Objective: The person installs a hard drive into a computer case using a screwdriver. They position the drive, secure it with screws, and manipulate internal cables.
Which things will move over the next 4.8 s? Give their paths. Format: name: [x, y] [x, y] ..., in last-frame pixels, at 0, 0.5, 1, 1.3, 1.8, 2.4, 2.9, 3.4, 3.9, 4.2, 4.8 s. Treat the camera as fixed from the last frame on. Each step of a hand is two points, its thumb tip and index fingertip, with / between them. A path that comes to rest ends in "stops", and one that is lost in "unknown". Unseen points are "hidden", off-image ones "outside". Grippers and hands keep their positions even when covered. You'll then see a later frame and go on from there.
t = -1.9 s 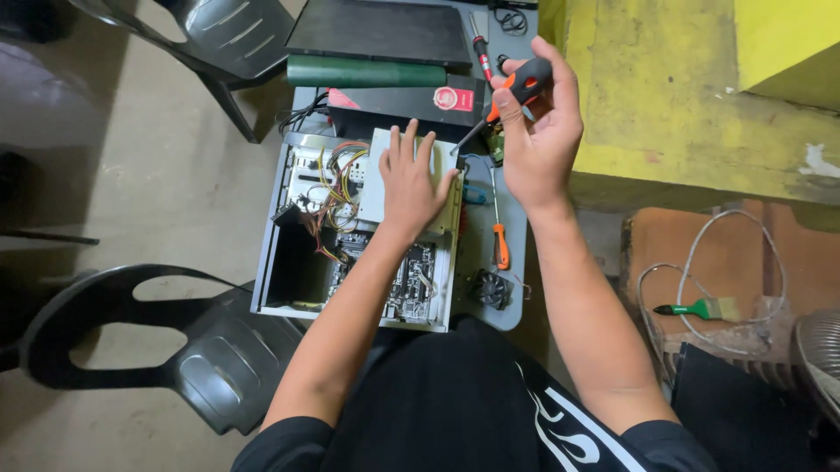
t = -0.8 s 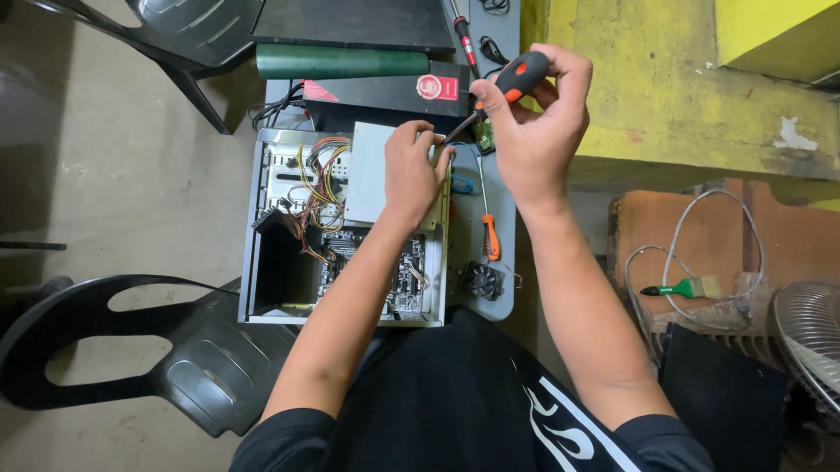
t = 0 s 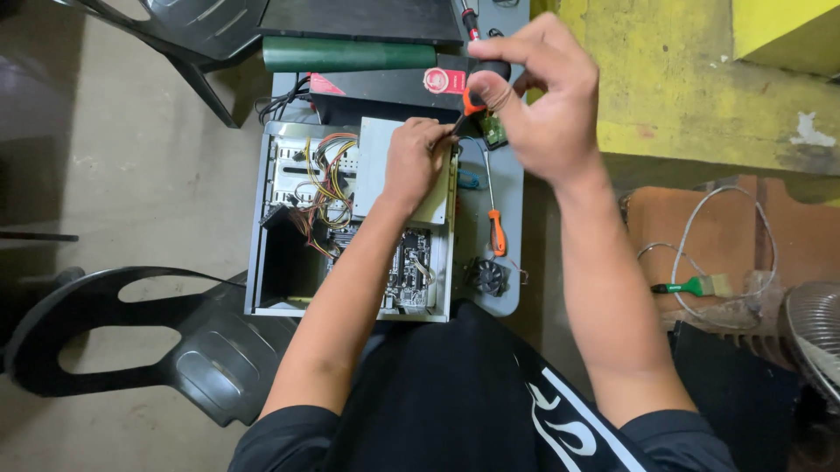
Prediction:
large screwdriver with black and orange handle: [474, 102] [468, 102] [488, 74] [491, 82] [500, 77] [496, 77] [499, 90] [500, 87] [499, 70] [496, 76] [505, 80]
left hand: [456, 135]/[458, 131] [456, 136]/[446, 139] [453, 137]/[459, 121] [458, 136]/[455, 132] [458, 138]/[455, 132] [462, 119]/[477, 97] [491, 110]/[469, 109] [485, 111]/[469, 110] [482, 115]/[464, 112] [473, 110]/[478, 107] [475, 114]/[476, 110]
right hand: [479, 79]/[473, 52] [471, 79]/[477, 56] [502, 46]/[500, 13] [497, 57]/[497, 15] [509, 36]/[514, 17] [500, 46]/[500, 12] [498, 61]/[493, 9] [488, 61]/outside [477, 73]/outside [503, 52]/outside [521, 55]/[513, 12]

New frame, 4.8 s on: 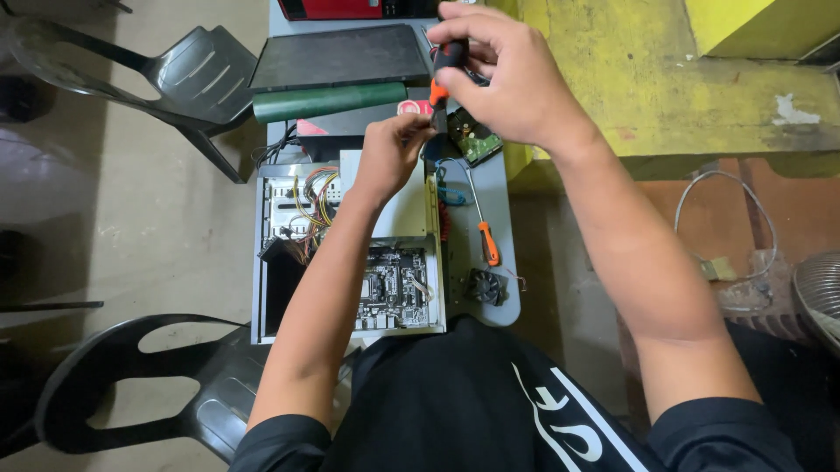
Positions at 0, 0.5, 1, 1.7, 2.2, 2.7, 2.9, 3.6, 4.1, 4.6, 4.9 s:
large screwdriver with black and orange handle: [438, 93] [443, 98] [451, 99] [467, 102] [605, 141] [707, 169] [690, 222] [706, 244] [679, 201] [380, 111] [305, 123]
left hand: [435, 131]/[436, 127] [448, 135]/[428, 133] [451, 144]/[428, 134] [424, 158]/[425, 156] [432, 145]/[433, 146] [478, 187]/[494, 182] [477, 217]/[476, 223] [463, 222]/[465, 232] [471, 223]/[473, 218] [315, 165]/[291, 148] [321, 173]/[335, 150]
right hand: [447, 71]/[432, 37] [437, 77]/[442, 18] [446, 86]/[441, 52] [462, 79]/[461, 67] unknown

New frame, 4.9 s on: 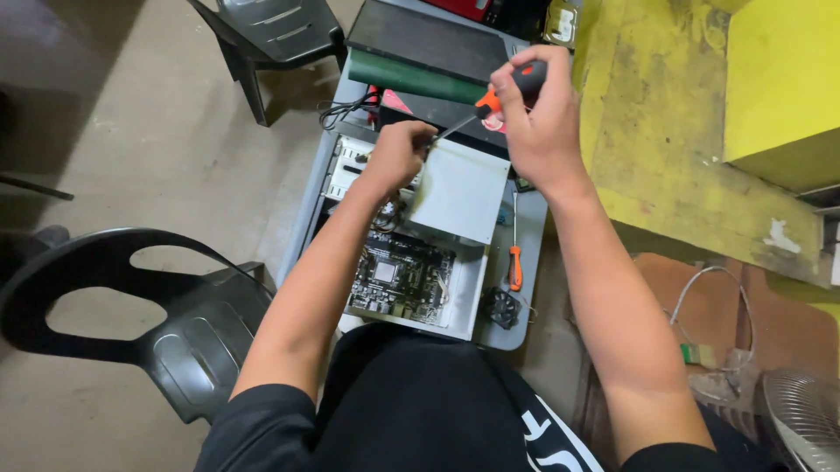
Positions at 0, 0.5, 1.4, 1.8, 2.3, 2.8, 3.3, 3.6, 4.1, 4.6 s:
large screwdriver with black and orange handle: [491, 104] [481, 105] [470, 102] [462, 99] [464, 101] [458, 89] [462, 91] [463, 93] [470, 89] [469, 82]
left hand: [417, 150]/[438, 133] [416, 139]/[435, 138] [437, 143]/[447, 146] [437, 147]/[447, 140] [442, 148]/[443, 143] [449, 130]/[466, 118] [459, 128]/[456, 118] [462, 128]/[444, 126] [467, 125]/[439, 125] [445, 115]/[467, 100]
right hand: [501, 73]/[515, 67] [494, 74]/[510, 70] [475, 83]/[500, 51] [461, 73]/[477, 30] [470, 86]/[486, 50] [484, 63]/[476, 29] [461, 67]/[494, 39] [480, 68]/[480, 40] [477, 53]/[489, 25] [487, 42]/[469, 23]

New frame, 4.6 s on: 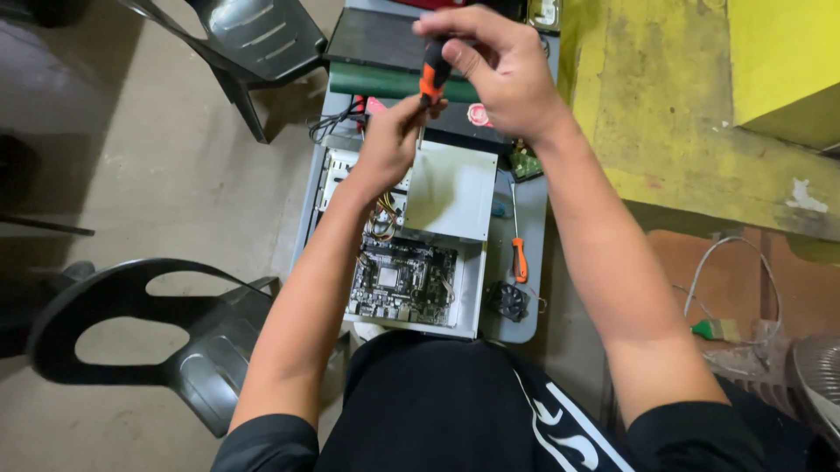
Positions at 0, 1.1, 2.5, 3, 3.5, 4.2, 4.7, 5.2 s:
large screwdriver with black and orange handle: [430, 85] [443, 80] [443, 85] [447, 80] [449, 76] [450, 74] [449, 84] [466, 65]
left hand: [422, 116]/[442, 99] [440, 106]/[428, 105] [436, 111]/[432, 116] [433, 110]/[445, 106] [438, 119]/[439, 128] [432, 127]/[414, 135] [420, 159]/[419, 134] [419, 140]/[417, 141]
right hand: [442, 43]/[423, 27] [449, 57]/[439, 19] [450, 55]/[433, 19] [455, 67]/[431, 33] [435, 83]/[429, 27] [435, 87]/[440, 15] [443, 89]/[447, 31] [461, 76]/[472, 13]

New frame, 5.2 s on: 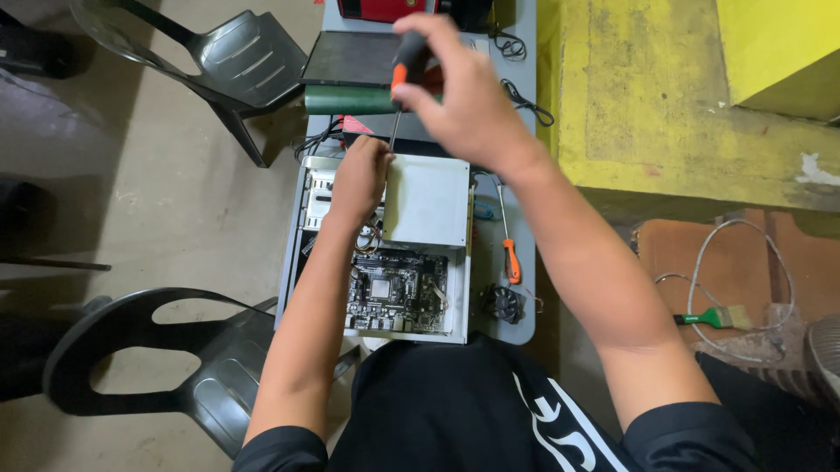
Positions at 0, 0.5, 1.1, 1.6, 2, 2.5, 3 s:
large screwdriver with black and orange handle: [399, 83] [663, 181] [694, 272] [711, 278] [710, 275] [675, 259] [607, 255]
left hand: [388, 154]/[387, 156] [470, 200]/[467, 198] [499, 243]/[499, 252] [484, 251]/[481, 258] [479, 257]/[484, 259] [501, 215]/[438, 193] [488, 214]/[410, 170]
right hand: [397, 93]/[395, 34] [700, 180]/[733, 155] [729, 276]/[736, 268] [743, 284]/[751, 278] [742, 281]/[751, 273] [702, 262]/[698, 267] [627, 256]/[625, 261]

